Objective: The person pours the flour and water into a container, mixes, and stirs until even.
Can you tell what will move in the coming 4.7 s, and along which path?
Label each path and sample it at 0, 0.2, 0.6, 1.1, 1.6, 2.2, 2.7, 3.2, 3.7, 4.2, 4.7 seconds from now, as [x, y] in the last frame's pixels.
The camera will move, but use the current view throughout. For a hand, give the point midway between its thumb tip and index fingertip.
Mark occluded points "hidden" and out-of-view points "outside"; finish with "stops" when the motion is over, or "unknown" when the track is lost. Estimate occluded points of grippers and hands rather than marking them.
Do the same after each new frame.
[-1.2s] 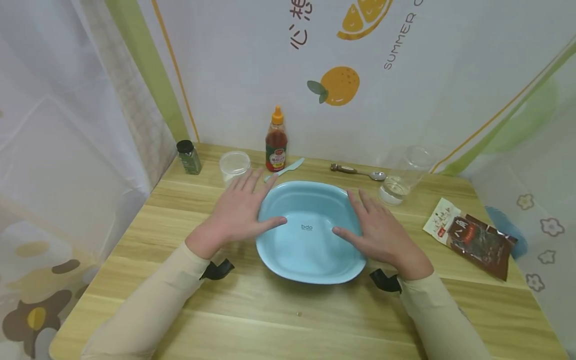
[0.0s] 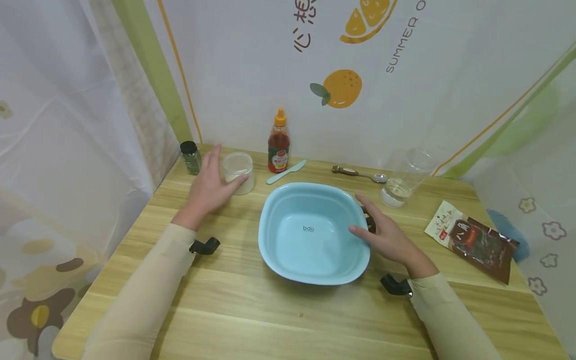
translucent plastic flour jar: [239, 172] [239, 172] [239, 172] [239, 172] [239, 172] [246, 164] [263, 164] [278, 172] [293, 182] [298, 187] [300, 188]
left hand: [231, 158] [229, 158] [231, 160] [237, 168] [239, 169] [247, 165] [261, 166] [275, 171] [291, 181] [299, 188] [302, 189]

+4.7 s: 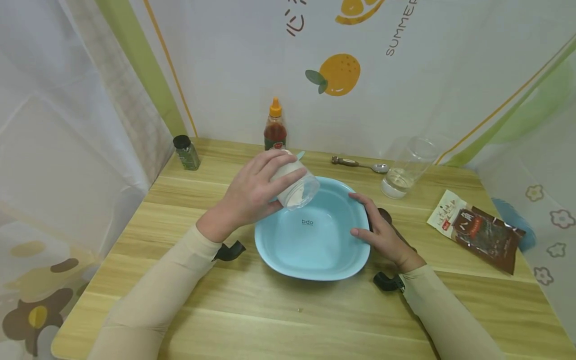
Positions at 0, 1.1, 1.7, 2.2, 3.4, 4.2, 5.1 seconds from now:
translucent plastic flour jar: [294, 183] [297, 185] [298, 186] [298, 187] [290, 178] [282, 169] [249, 153]
left hand: [298, 184] [302, 186] [301, 185] [301, 186] [289, 177] [280, 168] [249, 147]

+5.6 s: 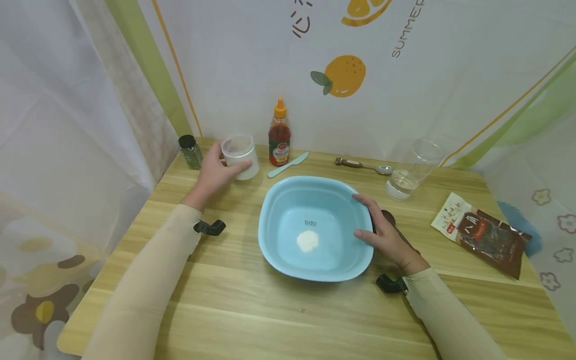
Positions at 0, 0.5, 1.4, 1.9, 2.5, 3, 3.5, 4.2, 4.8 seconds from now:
left hand: [240, 150] [237, 158] [229, 155] [225, 142] [265, 169] [277, 201] [279, 209] [283, 201] [283, 201]
right hand: [355, 212] [355, 212] [356, 213] [355, 212] [356, 212] [356, 212] [356, 212] [361, 206] [400, 187]

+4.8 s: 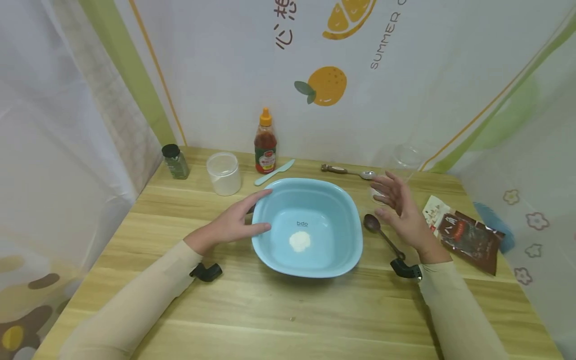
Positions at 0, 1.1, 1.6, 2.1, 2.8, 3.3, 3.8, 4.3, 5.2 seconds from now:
tall clear drinking glass: [399, 171] [399, 171] [393, 175] [390, 176] [381, 171] [366, 180] [360, 185] [358, 187] [356, 190]
right hand: [382, 190] [405, 166] [396, 167] [392, 167] [380, 169] [370, 180] [367, 185] [366, 187] [364, 188]

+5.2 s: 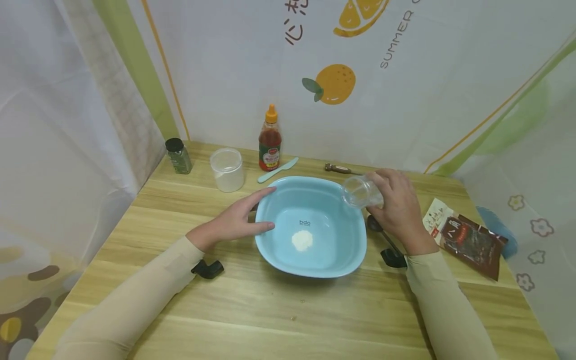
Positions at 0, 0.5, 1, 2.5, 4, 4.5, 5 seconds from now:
tall clear drinking glass: [364, 191] [365, 192] [365, 191] [366, 191] [398, 169] [397, 169] [394, 175]
right hand: [369, 189] [368, 189] [368, 188] [368, 187] [397, 161] [395, 162] [393, 167]

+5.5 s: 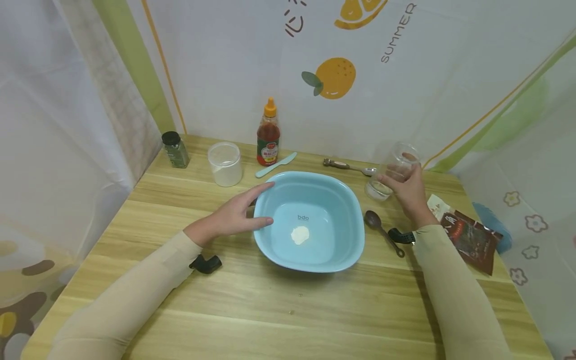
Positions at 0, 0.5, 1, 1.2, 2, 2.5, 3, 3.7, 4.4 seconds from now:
dark brown wooden spoon: [383, 231] [383, 231] [383, 231] [383, 231] [383, 231] [383, 233] [383, 232] [382, 229] [387, 213]
right hand: [392, 164] [398, 172] [406, 191] [400, 204] [388, 240] [390, 244] [390, 246] [391, 243] [392, 229]

